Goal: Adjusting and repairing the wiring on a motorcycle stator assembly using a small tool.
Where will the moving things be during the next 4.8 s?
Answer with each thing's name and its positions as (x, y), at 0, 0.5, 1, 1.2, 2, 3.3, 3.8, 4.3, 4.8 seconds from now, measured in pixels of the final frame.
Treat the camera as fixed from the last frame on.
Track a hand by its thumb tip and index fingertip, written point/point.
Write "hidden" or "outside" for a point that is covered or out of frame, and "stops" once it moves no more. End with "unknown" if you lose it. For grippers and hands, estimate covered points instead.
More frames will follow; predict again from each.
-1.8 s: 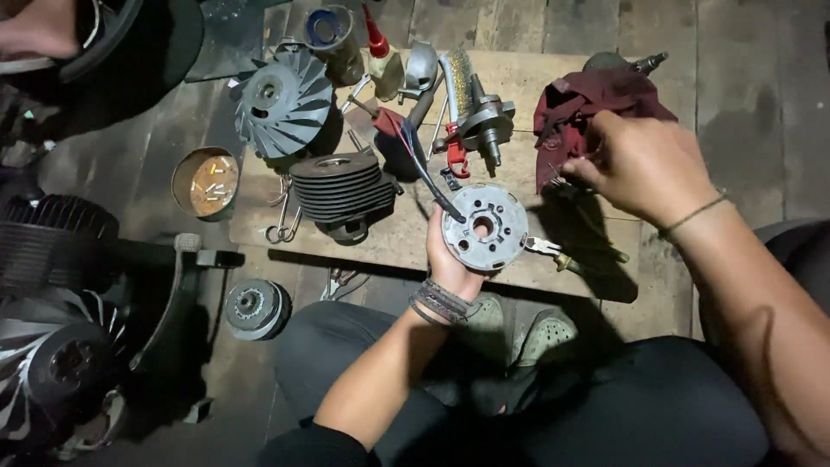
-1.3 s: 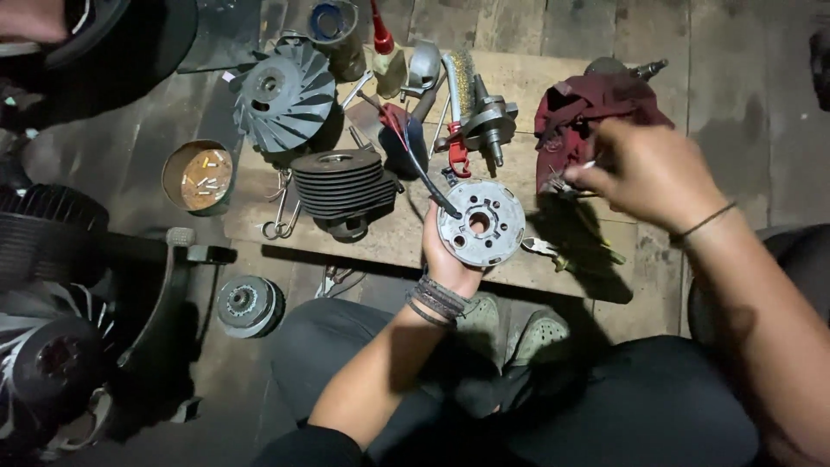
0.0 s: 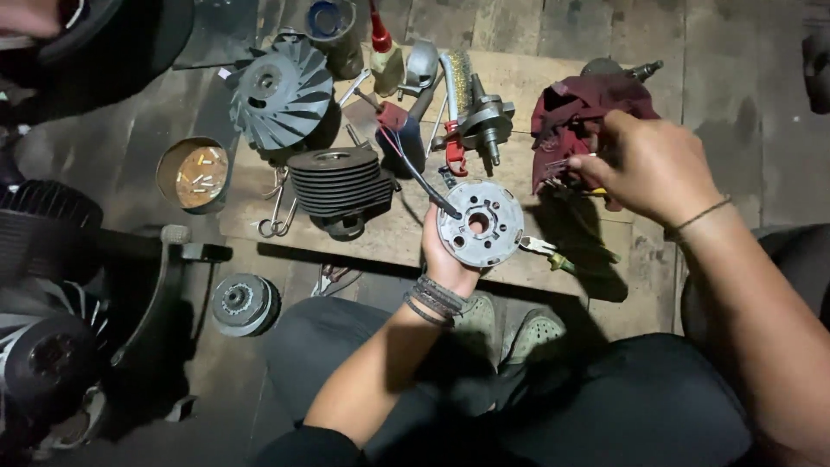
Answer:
round metal stator plate with wires: (479, 223) (472, 220) (475, 220) (475, 224) (475, 220) (480, 173) (520, 173) (539, 194) (530, 184)
slim silver tweezers: (567, 162) (561, 180) (558, 184) hidden hidden (572, 234) (598, 163) (631, 223) (614, 218)
left hand: (433, 188)/(464, 185) (430, 188)/(460, 186) (433, 189)/(460, 187) (434, 192)/(462, 189) (435, 192)/(462, 188) (457, 124)/(476, 121) (508, 160)/(526, 159) (516, 158)/(537, 154) (494, 143)/(520, 141)
right hand: (572, 163)/(614, 151) (564, 186)/(585, 171) (560, 189)/(577, 179) (517, 240)/(530, 212) (546, 195)/(571, 175) (578, 240)/(580, 206) (598, 173)/(601, 149) (640, 229)/(642, 209) (632, 166)/(635, 165)

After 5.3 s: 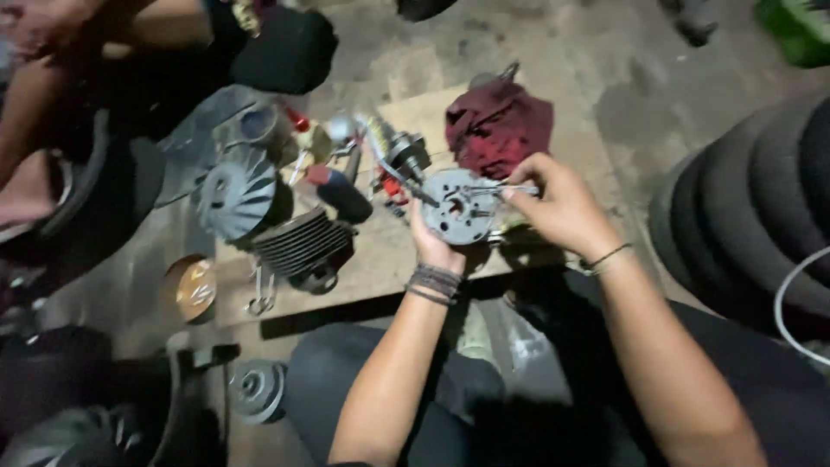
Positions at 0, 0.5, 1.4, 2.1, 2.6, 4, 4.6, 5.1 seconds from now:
round metal stator plate with wires: (458, 206) (452, 208) (456, 229) (462, 221) (467, 226) (467, 233) (468, 236) (450, 241)
slim silver tweezers: (503, 189) (489, 165) hidden (492, 188) (495, 190) (541, 196) (493, 210) (518, 197)
left hand: (443, 178)/(462, 174) (431, 191)/(449, 186) (423, 207)/(441, 202) (428, 198)/(449, 189) (432, 198)/(454, 193) (433, 211)/(450, 207) (427, 210)/(446, 205) (413, 219)/(434, 214)
right hand: (512, 197)/(513, 181) (499, 197)/(493, 169) (503, 184)/(501, 181) (492, 198)/(489, 192) (492, 174)/(484, 167) (546, 190)/(546, 169) (497, 194)/(489, 183) (541, 173)/(532, 160)

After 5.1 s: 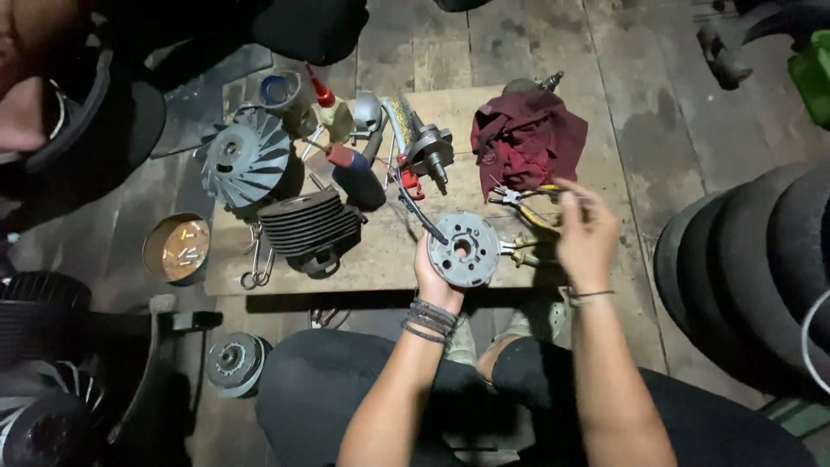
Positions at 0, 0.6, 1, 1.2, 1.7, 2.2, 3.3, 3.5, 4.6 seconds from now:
round metal stator plate with wires: (463, 249) (461, 251) (466, 252) (467, 253) (471, 254) (473, 254) (480, 263) stops
slim silver tweezers: (541, 216) (574, 203) (563, 207) (508, 230) (508, 230) (510, 226) (586, 210) (536, 223) (580, 200)
left hand: (428, 222)/(450, 219) (423, 226)/(445, 223) (431, 225)/(450, 226) (434, 225)/(452, 226) (434, 232)/(455, 227) (437, 234)/(458, 227) (452, 234)/(476, 230) stops
right hand: (568, 195)/(560, 180) (576, 198)/(567, 183) (562, 200)/(553, 188) (504, 220)/(502, 210) (514, 215)/(510, 209) (515, 211)/(506, 201) (596, 202)/(582, 196) (544, 208)/(535, 206) (586, 195)/(578, 192)

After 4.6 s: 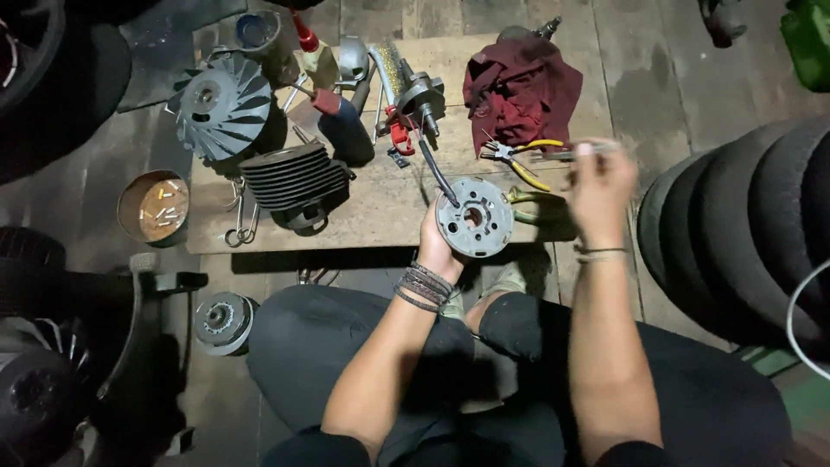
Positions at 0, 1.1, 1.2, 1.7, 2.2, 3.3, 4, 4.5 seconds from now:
round metal stator plate with wires: (475, 217) (481, 220) (481, 224) (481, 224) (469, 218) (455, 206) stops
slim silver tweezers: (573, 153) (588, 163) (543, 172) (535, 166) (566, 158) (567, 164) (556, 165) (571, 166)
right hand: (580, 147)/(572, 145) (591, 151)/(582, 144) (555, 155)/(546, 148) (556, 151)/(546, 147) (567, 150)/(562, 142) (560, 156)/(552, 146) (552, 162)/(541, 156) (569, 156)/(557, 150)

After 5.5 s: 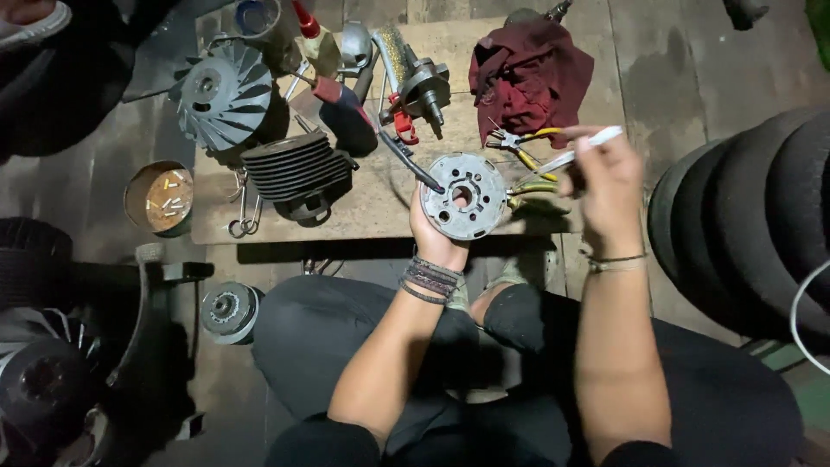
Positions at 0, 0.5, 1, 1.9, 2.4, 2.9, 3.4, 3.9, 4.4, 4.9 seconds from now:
round metal stator plate with wires: (462, 196) (466, 196) (460, 194) (466, 200) (479, 208) stops
slim silver tweezers: (576, 152) (547, 160) (516, 184) (553, 169) (542, 172) (588, 143) (594, 145) (603, 142) stops
left hand: (444, 168)/(468, 169) (449, 169)/(473, 171) (444, 168)/(468, 171) (446, 171)/(469, 173) (454, 173)/(476, 176) (453, 176)/(475, 180) (455, 176)/(476, 181) stops
right hand: (578, 140)/(564, 132) (552, 149)/(539, 141) (529, 165)/(514, 158) (563, 152)/(549, 146) (557, 148)/(544, 137) (597, 135)/(590, 121) (603, 137)/(591, 125) (611, 133)/(598, 119) (604, 130)/(592, 115) (609, 130)/(605, 102)

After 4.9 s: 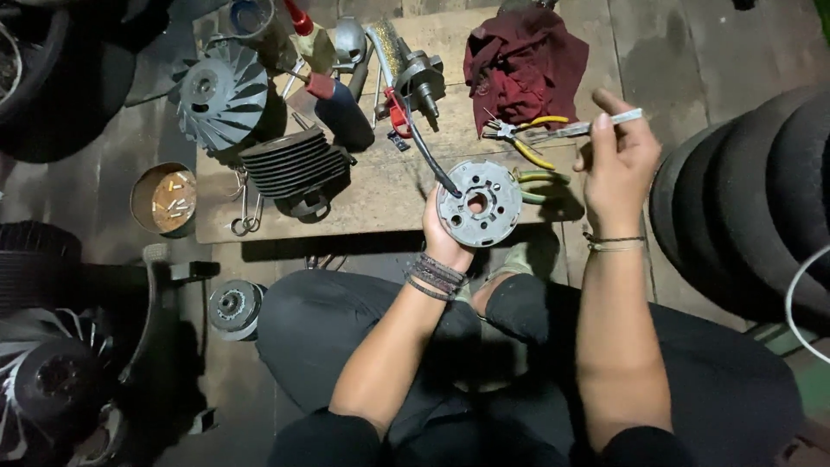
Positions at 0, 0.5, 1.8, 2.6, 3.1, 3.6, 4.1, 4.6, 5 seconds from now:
round metal stator plate with wires: (479, 202) (468, 199) (474, 198) (491, 210) (459, 189) (449, 186) (448, 190) (450, 188) (458, 190)
slim silver tweezers: (587, 126) (530, 159) (565, 148) (541, 152) (529, 154) (532, 147) (526, 153) (490, 170) (503, 168)
left hand: (454, 168)/(474, 173) (447, 166)/(467, 171) (449, 166)/(469, 172) (474, 179)/(493, 178) (418, 174)/(446, 161) (405, 171)/(432, 159) (404, 169)/(431, 161) (418, 175)/(443, 159) (428, 176)/(453, 160)
right hand: (598, 117)/(593, 89) (517, 155)/(509, 143) (544, 149)/(534, 142) (522, 145)/(505, 141) (505, 151)/(510, 164) (505, 143)/(513, 161) (507, 147)/(513, 163) (456, 172)/(464, 174) (477, 171)/(489, 182)

